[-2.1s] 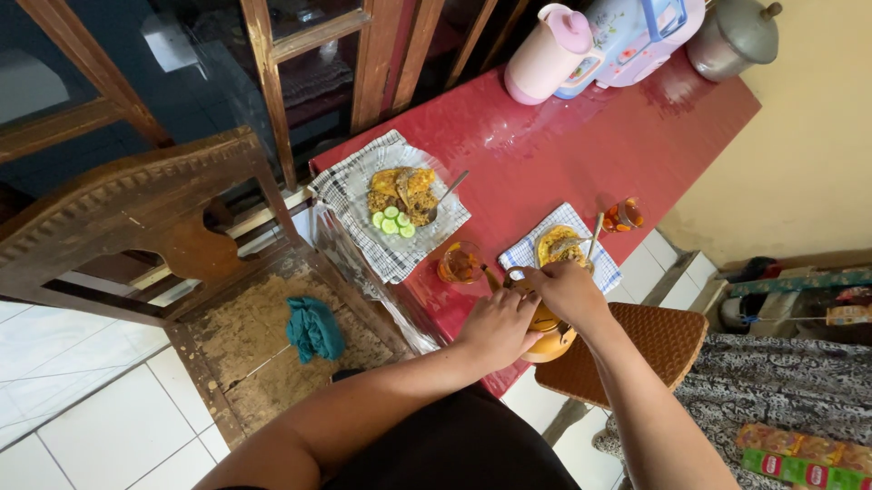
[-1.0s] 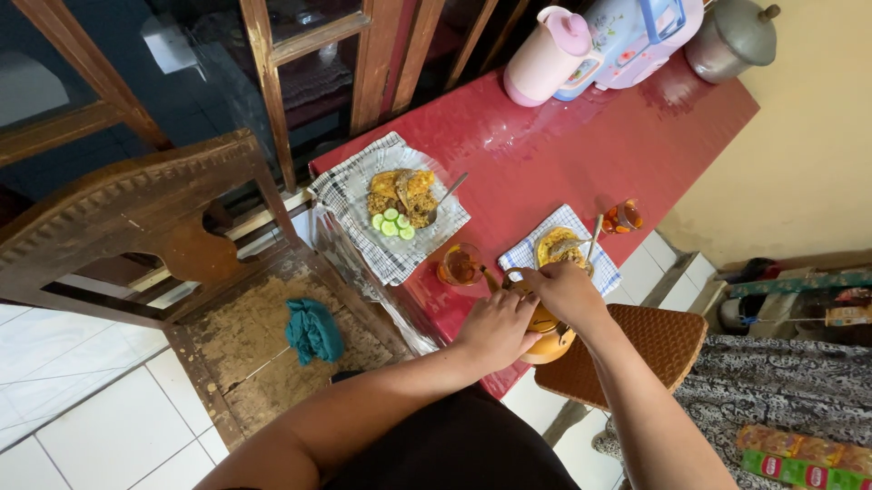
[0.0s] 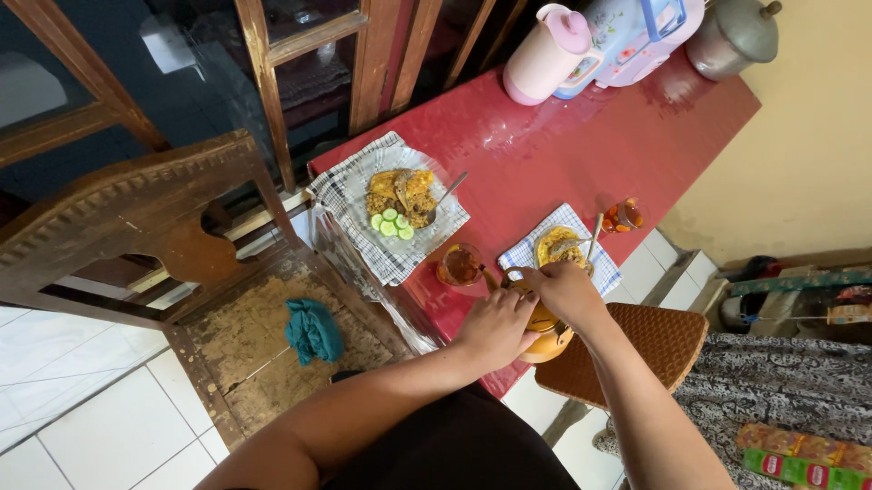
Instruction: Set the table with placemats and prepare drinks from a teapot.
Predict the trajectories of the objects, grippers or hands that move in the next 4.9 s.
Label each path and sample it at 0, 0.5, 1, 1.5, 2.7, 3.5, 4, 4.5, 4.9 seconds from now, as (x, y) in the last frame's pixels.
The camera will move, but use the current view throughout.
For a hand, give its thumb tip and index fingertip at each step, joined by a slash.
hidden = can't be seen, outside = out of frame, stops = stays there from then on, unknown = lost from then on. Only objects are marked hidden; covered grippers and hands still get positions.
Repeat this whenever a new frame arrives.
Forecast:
yellow teapot: (538, 324) (538, 322) (529, 317) (597, 341) outside outside outside outside (861, 138)
left hand: (537, 336)/(528, 296) (537, 338)/(532, 297) (528, 342)/(540, 312) (596, 378)/(617, 349) outside outside outside outside (861, 190)/outside
right hand: (524, 271)/(536, 288) (532, 272)/(530, 280) (560, 292)/(549, 307) (645, 344)/(621, 343) outside outside outside outside outside/(867, 120)

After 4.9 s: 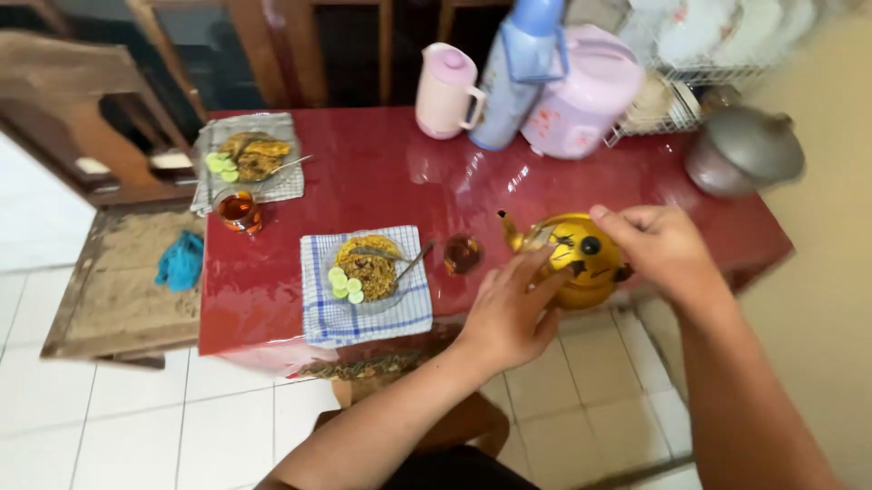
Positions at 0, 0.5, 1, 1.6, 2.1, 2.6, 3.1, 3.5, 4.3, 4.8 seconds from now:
yellow teapot: (574, 260) (522, 162) (469, 146) (451, 162) stops
left hand: (556, 320)/(567, 272) (535, 200)/(524, 160) (489, 176)/(469, 144) (471, 187)/(451, 160) (477, 174)/(458, 158) (624, 182)/(617, 178) (681, 193)/(671, 190) (670, 191)/(658, 186) (679, 189)/(666, 187) (709, 151)/(687, 139)
right hand: (597, 216)/(600, 245) (518, 115)/(531, 138) (470, 109)/(481, 131) (453, 131)/(464, 151) (466, 134)/(465, 140) (647, 167)/(641, 167) (682, 126)/(691, 116) (682, 122)/(684, 108) (712, 116)/(712, 106) (720, 148)/(711, 145)

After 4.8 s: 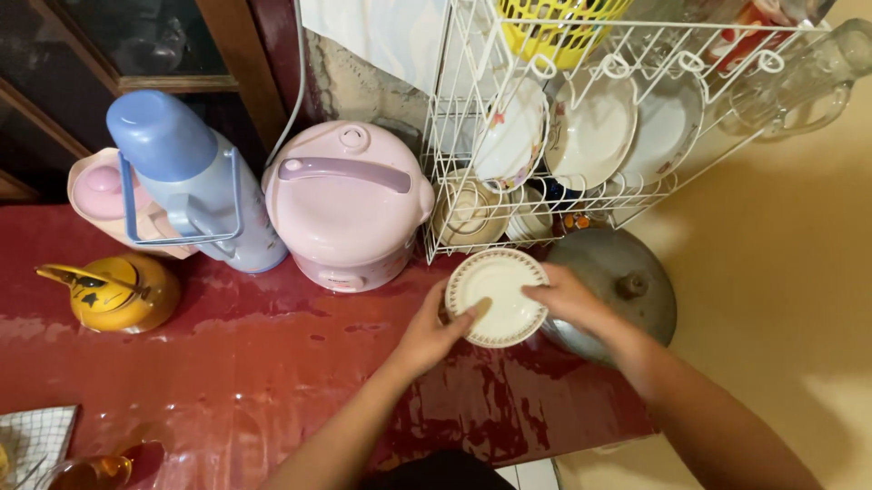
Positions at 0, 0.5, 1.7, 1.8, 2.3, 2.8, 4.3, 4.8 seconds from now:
cream saucer with patterned rim: (497, 297) (432, 338) (418, 330) (415, 330) (374, 362) stops
cream saucer with dark brown rim: hidden hidden (505, 244) (492, 259) (459, 357) (469, 362) stops
floral-rimmed saucer: hidden hidden hidden hidden hidden hidden (518, 240) (452, 319)
left hand: (471, 311)/(457, 282) (407, 334)/(405, 333) (396, 330)/(395, 329) (392, 330)/(392, 330) (354, 362)/(351, 365) (359, 364)/(342, 358) (403, 342)/(388, 317) (430, 320)/(430, 302)
right hand: (524, 288)/(520, 279) (521, 235)/(538, 208) (536, 255)/(529, 234) (522, 265)/(520, 249) (484, 356)/(486, 355) (510, 263)/(524, 260) (536, 267)/(518, 243) (506, 272)/(506, 263)

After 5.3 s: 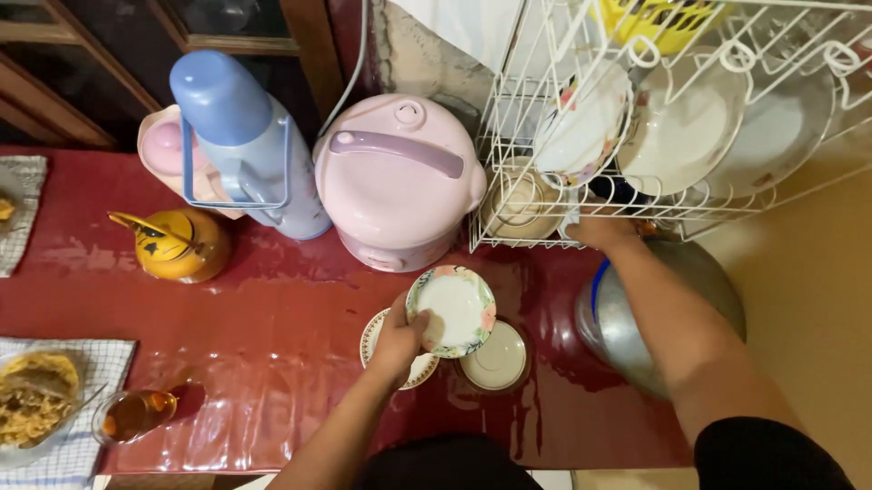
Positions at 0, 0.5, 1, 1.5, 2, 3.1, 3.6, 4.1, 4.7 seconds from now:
floral-rimmed saucer: (451, 312) (440, 310) (441, 313) (440, 318) (441, 320) (392, 303) (378, 315) (376, 331) (385, 346)
left hand: (428, 312)/(426, 290) (419, 310)/(416, 289) (420, 314)/(416, 292) (419, 319)/(418, 296) (419, 320)/(418, 298) (371, 306)/(368, 288) (357, 321)/(355, 305) (356, 335)/(355, 318) (367, 352)/(369, 338)
right hand: (568, 229)/(577, 210) (612, 210)/(623, 201) (604, 208)/(605, 201) (547, 244)/(578, 194) (563, 236)/(574, 198) (594, 204)/(604, 187) (569, 219)/(592, 190) (509, 350)/(510, 345) (465, 368)/(465, 361)

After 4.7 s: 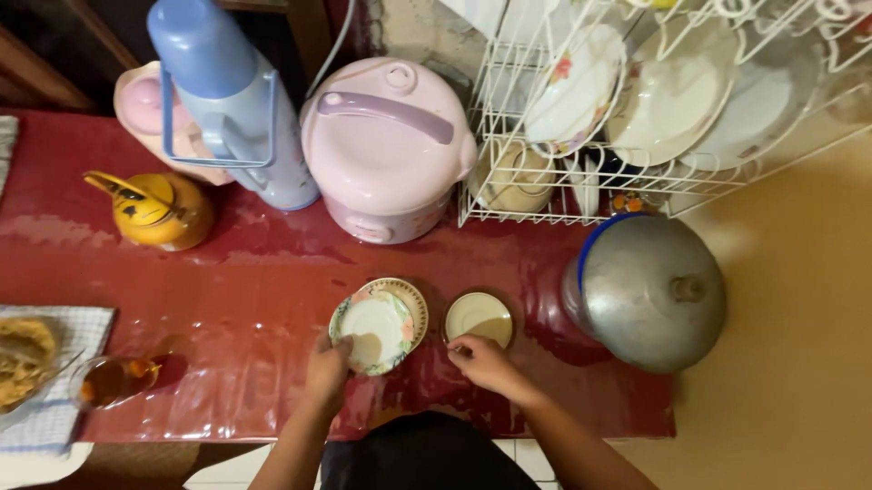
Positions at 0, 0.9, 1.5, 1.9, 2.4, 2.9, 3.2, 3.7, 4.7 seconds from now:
cream saucer with patterned rim: (390, 314) (390, 314) (390, 314) (390, 314) (390, 314) (390, 314) (390, 314) (390, 314) (526, 270)
floral-rimmed saucer: (371, 331) (384, 334) (391, 323) (397, 320) (395, 326) (396, 324) (405, 326) (397, 346) (343, 365)
floral-rimmed saucer: hidden hidden hidden hidden (584, 195) (546, 227) (461, 322) (398, 338) (343, 360)
left hand: (352, 337)/(354, 323) (362, 333)/(362, 319) (368, 324)/(368, 309) (374, 321)/(372, 306) (371, 327)/(371, 310) (376, 324)/(379, 316) (373, 313)/(389, 318) (384, 334)/(383, 336) (322, 356)/(331, 354)
right hand: (451, 353)/(452, 345) (585, 205)/(599, 180) (581, 205)/(590, 181) (584, 212)/(597, 183) (591, 202)/(614, 186) (558, 241)/(559, 218) (482, 307)/(481, 293) (422, 323)/(431, 301) (540, 283)/(550, 262)

